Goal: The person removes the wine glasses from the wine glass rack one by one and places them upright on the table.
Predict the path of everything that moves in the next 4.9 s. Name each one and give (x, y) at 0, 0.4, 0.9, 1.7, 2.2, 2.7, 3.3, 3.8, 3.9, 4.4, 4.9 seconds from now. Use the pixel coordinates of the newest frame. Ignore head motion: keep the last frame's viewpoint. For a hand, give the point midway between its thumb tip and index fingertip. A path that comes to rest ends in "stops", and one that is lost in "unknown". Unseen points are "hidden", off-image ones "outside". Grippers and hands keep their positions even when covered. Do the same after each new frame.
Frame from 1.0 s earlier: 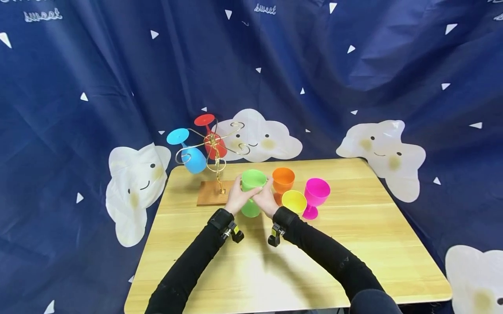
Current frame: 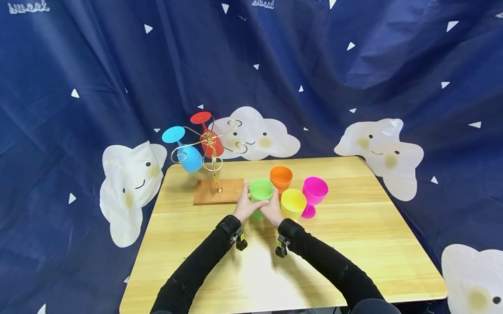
blue plastic wine glass: (186, 152) (186, 152) (186, 152) (186, 152) (186, 152) (185, 155) (189, 143) (189, 155) (185, 156) (170, 167) (169, 177)
left hand: (260, 193) (260, 192) (248, 183) (164, 168) (159, 136) (167, 136) (173, 128) (173, 135) (169, 137) (150, 150) (148, 164)
right hand: (263, 195) (264, 195) (262, 183) (209, 161) (206, 164) (206, 165) (207, 166) (207, 166) (207, 165) (209, 164) (223, 165)

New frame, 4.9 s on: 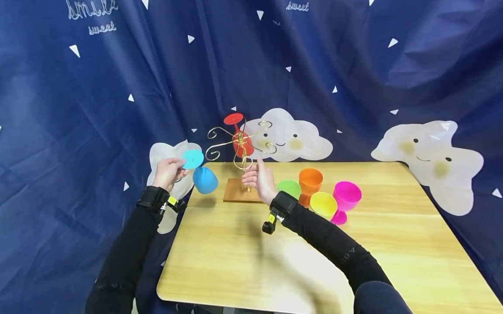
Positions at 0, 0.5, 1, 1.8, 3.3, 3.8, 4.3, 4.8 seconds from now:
blue plastic wine glass: (202, 174) (216, 189) (233, 201) (259, 203) (285, 214) stops
left hand: (184, 161) (197, 176) (219, 190) (243, 213) (284, 212) (284, 210) (267, 193) (237, 162)
right hand: (251, 164) (241, 187) (247, 198) (266, 187) (289, 215) (289, 212) (290, 192) (284, 151)

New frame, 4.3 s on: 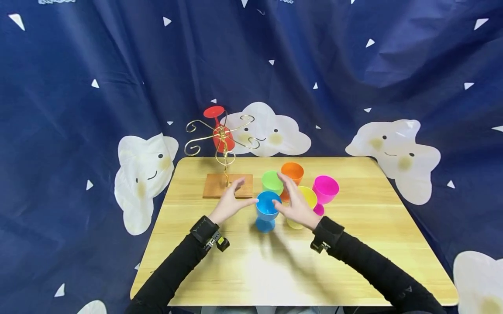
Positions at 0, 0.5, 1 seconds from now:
left hand: (251, 189) (220, 158) (224, 157)
right hand: (275, 188) (268, 147) (245, 113)

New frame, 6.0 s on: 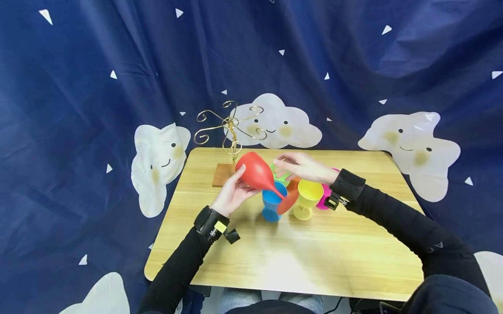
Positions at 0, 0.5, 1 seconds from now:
red plastic wine glass: (263, 179) (267, 193) (290, 213)
left hand: (249, 168) (264, 185) (289, 209)
right hand: (273, 167) (265, 189) (289, 212)

